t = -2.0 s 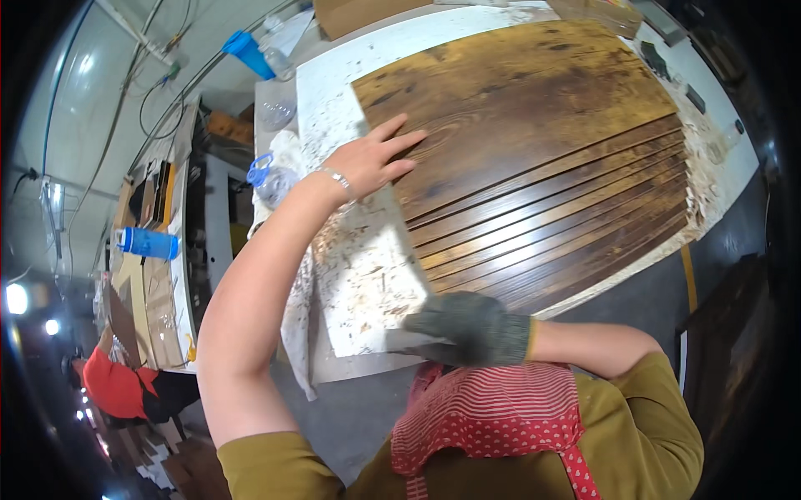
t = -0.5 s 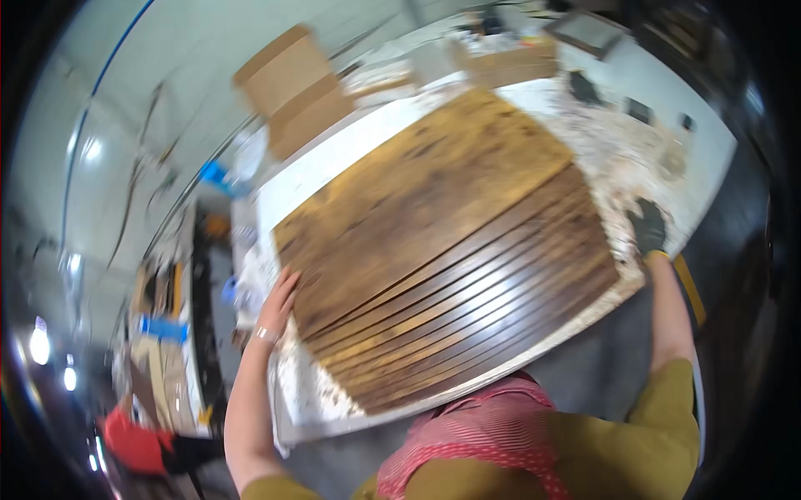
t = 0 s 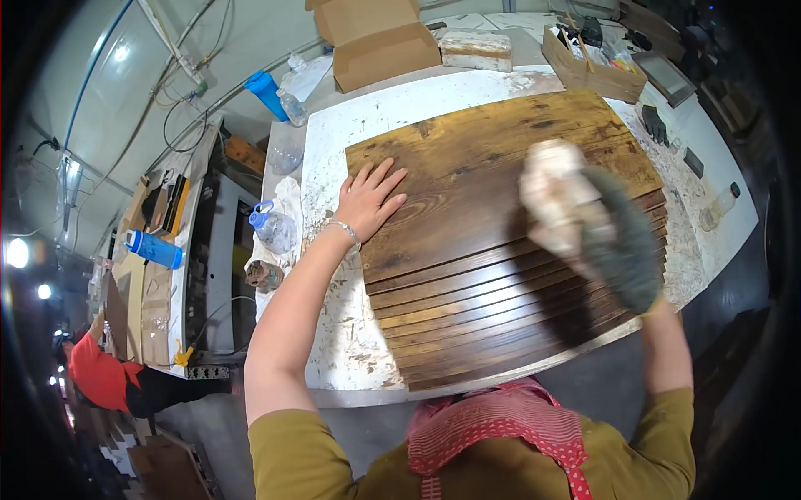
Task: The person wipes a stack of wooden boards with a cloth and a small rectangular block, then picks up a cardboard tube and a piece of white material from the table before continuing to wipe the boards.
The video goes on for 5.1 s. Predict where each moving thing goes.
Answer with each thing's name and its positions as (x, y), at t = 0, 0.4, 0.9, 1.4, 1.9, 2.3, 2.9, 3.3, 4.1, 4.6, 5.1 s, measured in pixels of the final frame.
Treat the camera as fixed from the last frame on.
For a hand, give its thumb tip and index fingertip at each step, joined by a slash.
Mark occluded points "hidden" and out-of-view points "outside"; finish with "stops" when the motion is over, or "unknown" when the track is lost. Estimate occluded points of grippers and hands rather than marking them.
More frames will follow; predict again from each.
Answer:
stained white cloth: (559, 200) (568, 188) (639, 186) (639, 219) (674, 184) (666, 171) (698, 215) (673, 183) (519, 299) (389, 340) (416, 331)
left hand: (401, 200)/(399, 173) (413, 189)/(417, 163) (393, 196)/(399, 171) (464, 202)/(469, 173) (450, 204)/(457, 175) (454, 205)/(463, 174) (460, 201)/(467, 172) (461, 201)/(467, 172) (472, 197)/(474, 168) (487, 193)/(487, 163) (492, 190)/(491, 160)
right hand: (578, 221)/(584, 177) (572, 235)/(575, 206) (611, 211)/(612, 184) (610, 221)/(615, 206) (638, 196)/(637, 204) (638, 190)/(642, 179) (672, 203)/(674, 208) (650, 189)/(652, 179) (501, 303)/(504, 275) (418, 319)/(421, 297) (474, 312)/(475, 292)

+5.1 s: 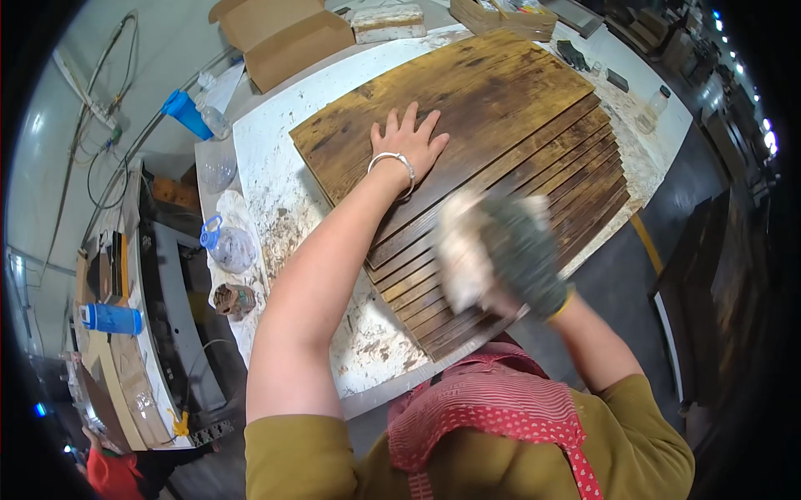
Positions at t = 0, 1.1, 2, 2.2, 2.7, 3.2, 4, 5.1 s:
stained white cloth: (473, 250) (574, 183) (638, 155) (616, 170) (550, 220) (486, 249) (565, 219) (629, 174)
left hand: (444, 138)/(434, 112) (416, 151)/(411, 124) (415, 150)/(412, 124) (419, 146)/(416, 121) (441, 139)/(432, 112) (443, 139)/(434, 113) (429, 147)/(422, 119) unknown
right hand: (478, 250)/(471, 230) (552, 209)/(547, 189) (638, 143)/(638, 135) (608, 175)/(607, 165) (540, 233)/(538, 217) (471, 270)/(467, 243) (543, 269)/(535, 231) (630, 178)/(629, 160)

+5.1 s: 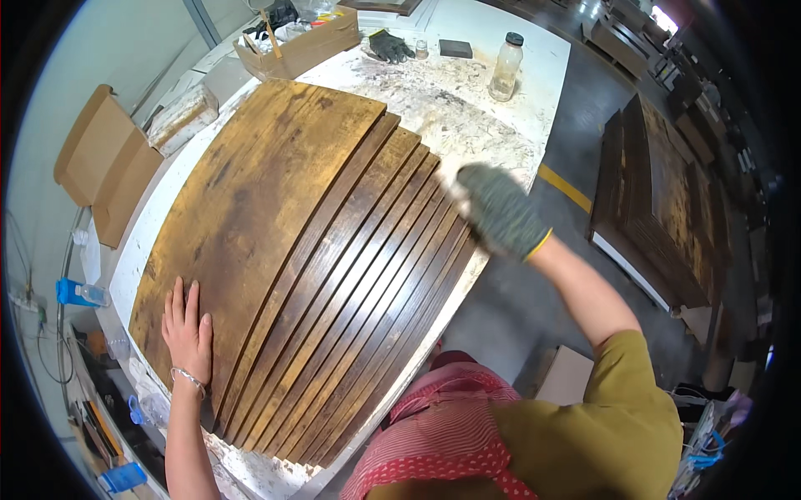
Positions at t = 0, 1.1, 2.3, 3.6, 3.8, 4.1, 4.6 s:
stained white cloth: (466, 197) (338, 390) (358, 383) (511, 200) (463, 273) (488, 221) (462, 259)
right hand: (467, 203)/(460, 178) (318, 413)/(295, 400) (366, 387)/(355, 373) (506, 209)/(504, 193) (453, 302)/(440, 289) (481, 241)/(473, 229) (459, 253)/(467, 243)

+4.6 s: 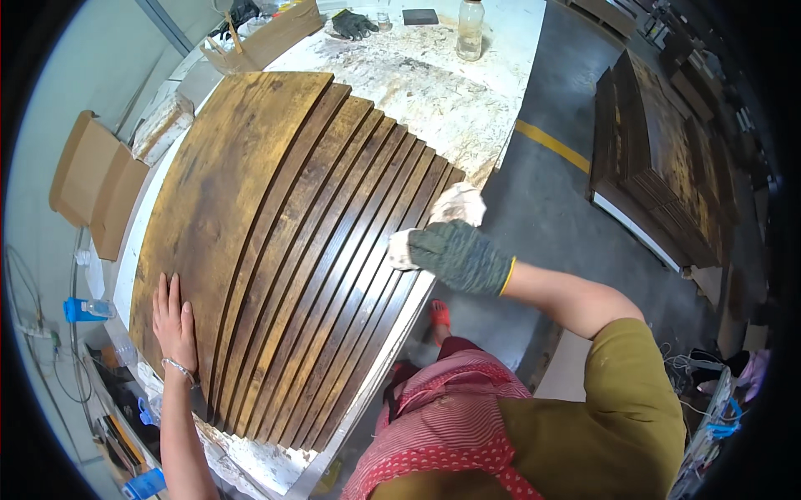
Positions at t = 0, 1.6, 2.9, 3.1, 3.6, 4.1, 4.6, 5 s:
stained white cloth: (441, 222) (494, 179) (450, 214) (386, 364) (378, 364) (372, 362) (364, 359) (361, 401)
right hand: (436, 216)/(445, 205) (490, 183)/(485, 166) (443, 222)/(434, 203) (396, 375)/(385, 355) (377, 374)/(367, 358) (374, 368)/(364, 354) (367, 375)/(357, 358) (368, 402)/(364, 386)

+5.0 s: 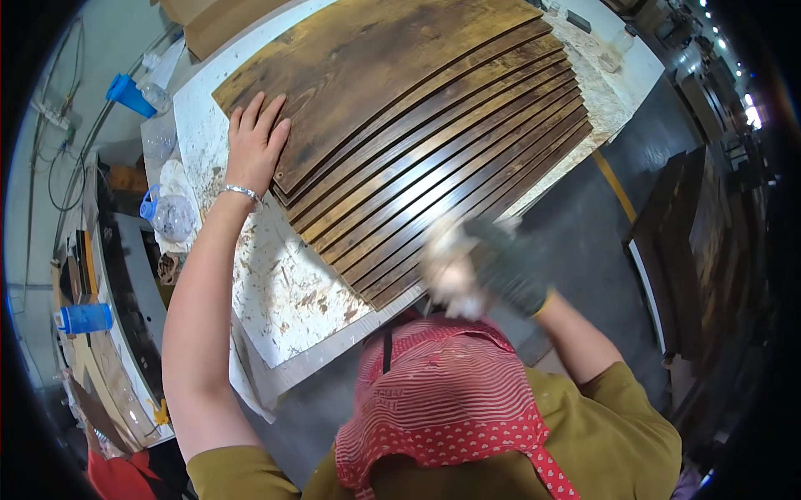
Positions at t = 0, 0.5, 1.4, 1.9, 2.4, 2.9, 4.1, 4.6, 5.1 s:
stained white cloth: (454, 262) (420, 294) (467, 248) (560, 178) (583, 158) (610, 155) (403, 275) (525, 205) (566, 146)
right hand: (463, 266)/(466, 246) (437, 304)/(424, 294) (466, 276)/(455, 253) (559, 186)/(553, 171) (588, 164)/(585, 152) (618, 146)/(616, 132) (381, 298)/(384, 283) (497, 225)/(498, 198) (557, 163)/(562, 147)

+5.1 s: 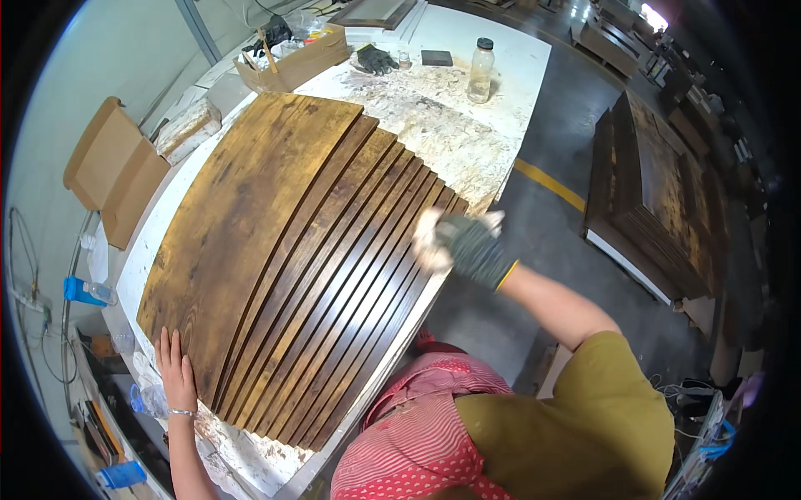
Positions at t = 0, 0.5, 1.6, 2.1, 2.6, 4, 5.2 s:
stained white cloth: (441, 237) (478, 208) (478, 144) (468, 146) (470, 158) (291, 404) (320, 414)
left hand: (184, 357)/(175, 333) (183, 365)/(173, 341) (193, 357)/(181, 332) (231, 422)/(218, 416) (241, 434)/(241, 425) (203, 332)/(188, 308) (199, 336)/(186, 310)
right hand: (436, 261)/(439, 238) (474, 208)/(466, 195) (486, 132)/(483, 117) (415, 134)/(409, 121) (462, 143)/(466, 121) (298, 415)/(283, 398) (339, 434)/(324, 431)

